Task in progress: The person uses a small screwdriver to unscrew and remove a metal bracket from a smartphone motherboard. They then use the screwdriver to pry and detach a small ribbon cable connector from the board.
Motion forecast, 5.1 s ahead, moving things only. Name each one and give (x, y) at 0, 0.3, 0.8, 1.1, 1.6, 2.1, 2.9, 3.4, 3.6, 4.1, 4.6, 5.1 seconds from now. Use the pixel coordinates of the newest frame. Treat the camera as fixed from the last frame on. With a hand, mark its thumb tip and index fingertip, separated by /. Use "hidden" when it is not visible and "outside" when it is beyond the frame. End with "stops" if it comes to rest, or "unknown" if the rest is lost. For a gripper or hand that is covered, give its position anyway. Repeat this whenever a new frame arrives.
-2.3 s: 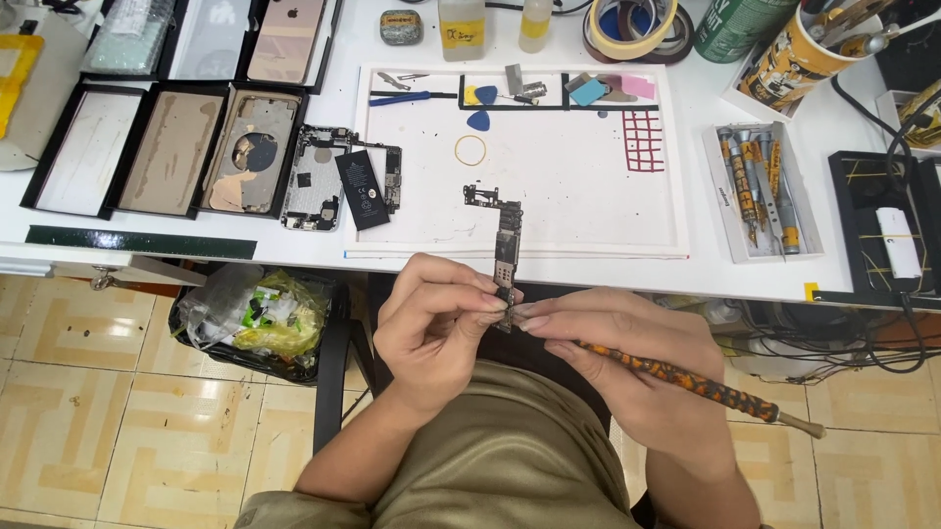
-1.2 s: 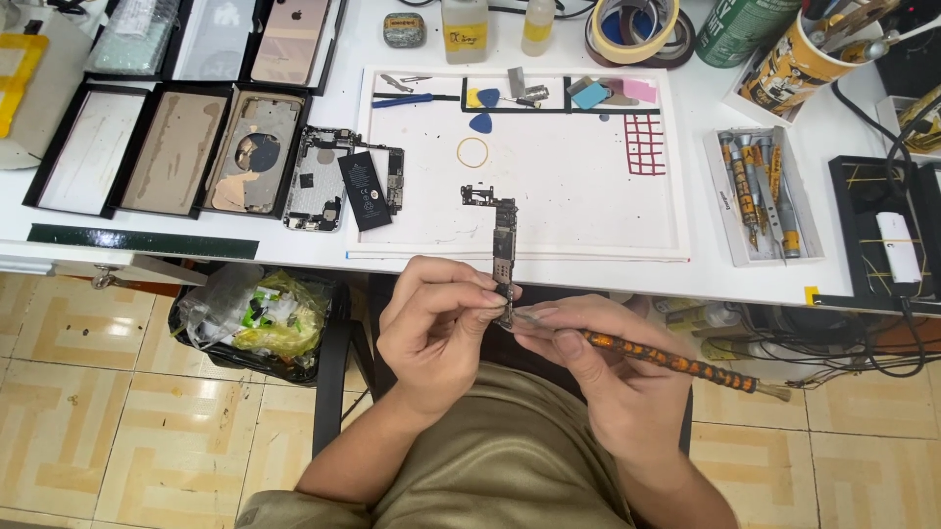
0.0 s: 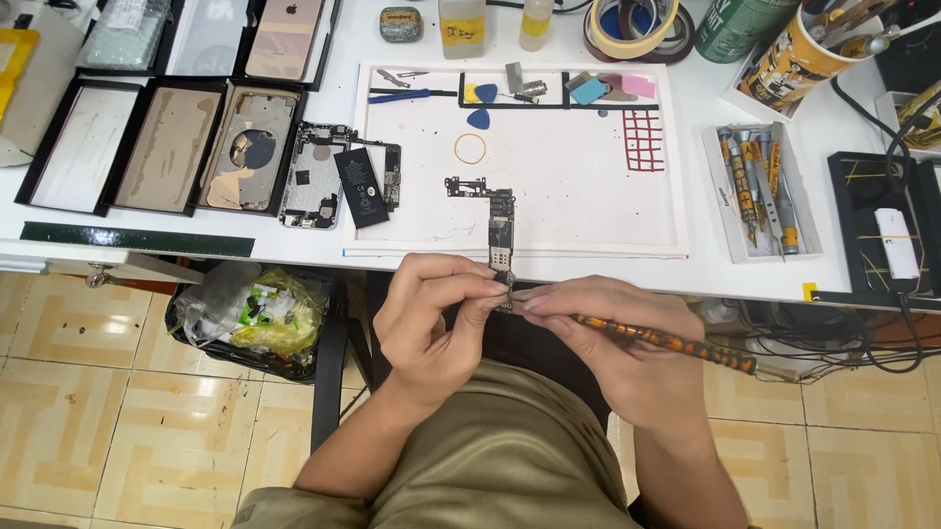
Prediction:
smartphone motherboard: (500, 235) (498, 234) (483, 232) (491, 250) (498, 272) (498, 321) (503, 332) (511, 334) (518, 334) (517, 325) (507, 313) (516, 314)
orange patterned screwdriver: (662, 339) (650, 353) (650, 345) (629, 360) (635, 365) (640, 388) (693, 388) (702, 385) (705, 374) (698, 353) (699, 367) (695, 376)
small metal bracket: hidden hidden hidden hidden hidden hidden (520, 334) (523, 333) (529, 331) (529, 325) (530, 317) (531, 315)
left hand: (490, 286)/(494, 284) (487, 281)/(488, 277) (497, 281)/(490, 276) (507, 288)/(501, 282) (534, 301)/(534, 281) (523, 325)/(535, 317) (512, 330)/(513, 316) (510, 323)/(523, 310) (514, 321)/(527, 309) (521, 320)/(529, 308) stops
right hand: (549, 318)/(535, 309) (539, 321)/(529, 310) (556, 317)/(545, 292) (572, 308)/(562, 277) (558, 303)/(560, 281) (548, 334)/(542, 312) (584, 346)/(570, 335) (578, 339)/(566, 327) (580, 335)/(569, 319) (577, 329)/(568, 317) (575, 334)/(566, 320) (576, 335)/(561, 323)

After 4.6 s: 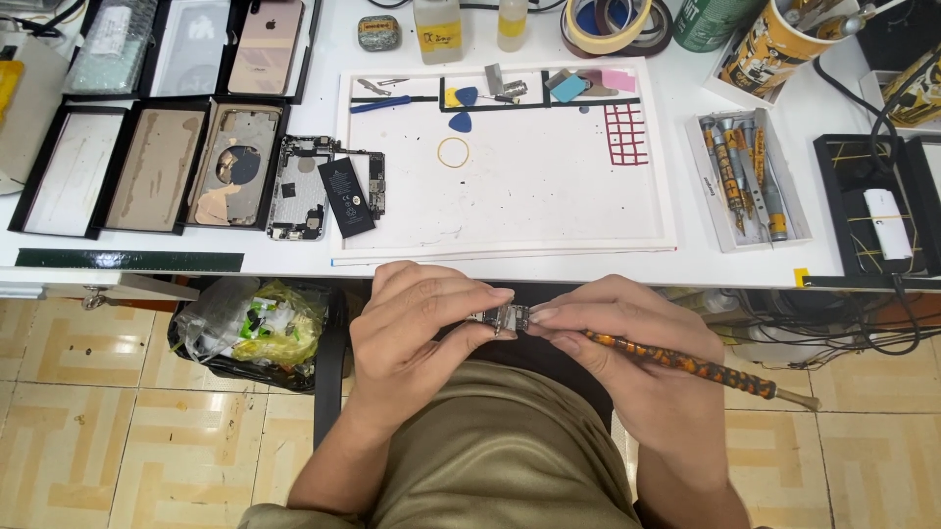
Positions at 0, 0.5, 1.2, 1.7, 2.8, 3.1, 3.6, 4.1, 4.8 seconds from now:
smartphone motherboard: (482, 316) (492, 317) (492, 309) (494, 310) (498, 305) (506, 305) (497, 300) (503, 299) (495, 294)
orange patterned screwdriver: (673, 360) (669, 370) (662, 367) (661, 374) (668, 318) (635, 391) (649, 328) (641, 361) (646, 325)
small metal bracket: (506, 319) (507, 317) (504, 307) (504, 308) (511, 301) (515, 299) (510, 296) stops
left hand: (499, 322)/(499, 301) (499, 317)/(501, 305) (494, 304)/(496, 297) (490, 308)/(492, 293) (497, 305)/(499, 286) (502, 300)/(509, 281) (495, 299)/(498, 281) (501, 297)/(505, 280) (501, 290)/(503, 277)
right hand: (551, 333)/(541, 319) (552, 334)/(536, 323) (554, 325)/(541, 319) (547, 325)/(534, 317) (563, 309)/(545, 303) (545, 320)/(536, 304) (552, 304)/(537, 298) (547, 310)/(533, 299) (554, 301)/(541, 293)

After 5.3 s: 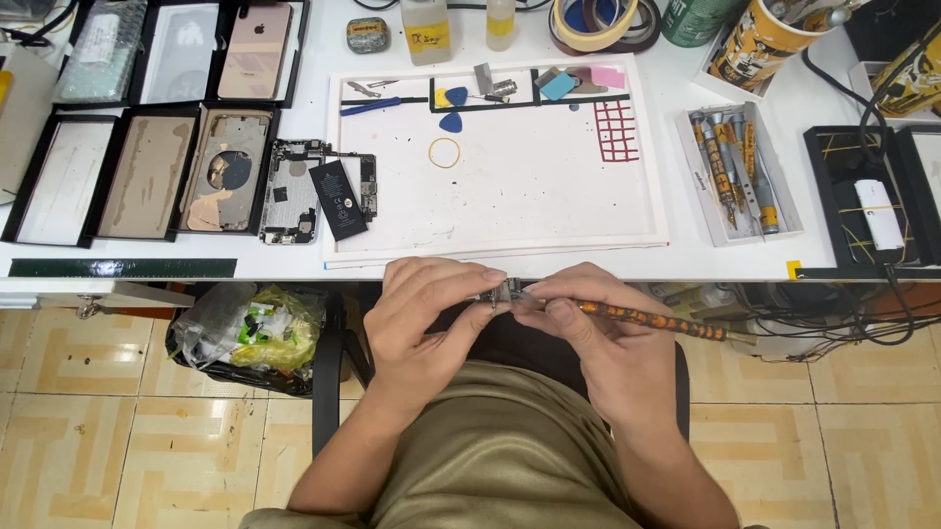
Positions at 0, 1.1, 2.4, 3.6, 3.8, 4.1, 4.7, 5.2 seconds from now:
smartphone motherboard: (482, 295) (482, 294) (488, 298) (489, 282) (483, 270) (485, 268) (498, 250) (493, 249)
orange patterned screwdriver: (635, 316) (645, 348) (654, 334) (612, 324) (612, 331) (611, 342) (631, 321) (626, 320)
small metal bracket: (501, 292) (506, 291) (509, 297) hidden hidden (518, 288) (493, 303) (477, 345)
left hand: (495, 297)/(493, 280) (500, 296)/(503, 282) (501, 303)/(504, 290) (499, 293)/(517, 295) (517, 297)/(526, 286) (510, 302)/(519, 300) (495, 304)/(500, 327) (464, 339)/(467, 354)
right hand: (551, 302)/(535, 295) (547, 310)/(529, 304) (549, 308)/(535, 303) (531, 299)/(528, 281) (539, 287)/(535, 275) (537, 294)/(538, 283) (558, 279)/(550, 267) (553, 278)/(550, 267)

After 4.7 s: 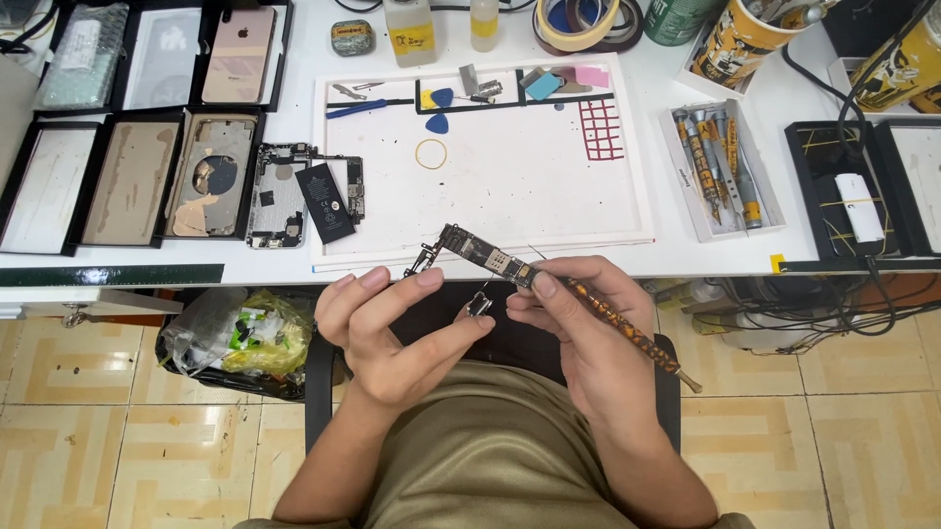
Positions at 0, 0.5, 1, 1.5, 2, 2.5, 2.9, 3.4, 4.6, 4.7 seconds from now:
smartphone motherboard: (482, 253) (478, 251) (517, 231) (533, 217) (553, 222) (463, 223) (440, 242) (448, 249) (419, 302) (413, 326)
orange patterned screwdriver: (615, 320) (609, 319) (625, 304) (623, 286) (652, 297) (567, 280) (565, 304) (579, 311) (562, 357) (555, 369)
small metal bracket: (478, 306) (463, 348) (280, 352) (247, 324) hidden hidden hidden hidden hidden hidden
left hand: (480, 306)/(485, 329) (450, 342)/(453, 356) (281, 362)/(280, 355) (250, 329)/(247, 336) (470, 331)/(467, 323) (463, 325)/(467, 325) (460, 320)/(468, 323) (463, 321)/(468, 323) (357, 370)/(307, 277) (410, 358)/(373, 295)
right hand: (542, 280)/(535, 268) (537, 279)/(534, 269) (568, 266)/(569, 253) (581, 248)/(587, 242) (598, 254)/(604, 242) (521, 253)/(518, 239) (505, 269)/(498, 256) (519, 277)/(512, 267) (495, 319)/(495, 308) (490, 332)/(487, 323)

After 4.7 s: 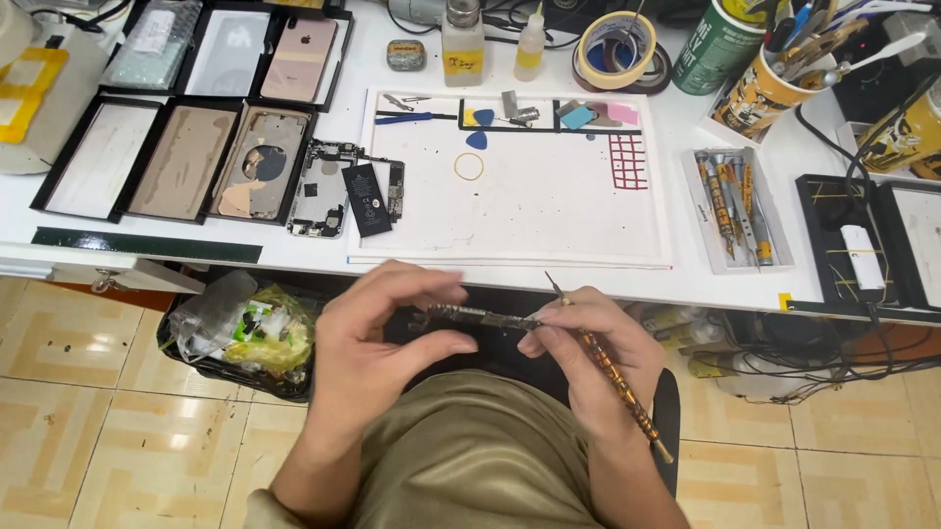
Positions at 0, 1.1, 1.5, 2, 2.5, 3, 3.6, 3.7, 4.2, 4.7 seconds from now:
smartphone motherboard: (473, 314) (513, 327) (489, 302) (495, 276) (501, 320) (499, 322) (500, 322) (497, 318) stops
orange patterned screwdriver: (607, 366) (629, 350) (604, 348) (595, 363) (627, 391) (617, 402) (616, 401) (615, 403) (610, 405) (614, 397)
left hand: (474, 341)/(448, 278) (490, 329)/(491, 330) (493, 310)/(482, 269) (496, 290)/(499, 265) (490, 331)/(526, 300) (487, 337)/(513, 306) (488, 339)/(512, 313) (488, 337)/(512, 311) (487, 333)/(500, 304) (485, 332)/(505, 301)
right hand: (546, 327)/(544, 318) (578, 312)/(573, 300) (548, 302)/(541, 296) (542, 313)/(553, 296) (575, 372)/(565, 343) (539, 371)/(536, 350) (541, 372)/(531, 351) (540, 371)/(531, 350) (537, 367)/(528, 349) (537, 359)/(528, 346)

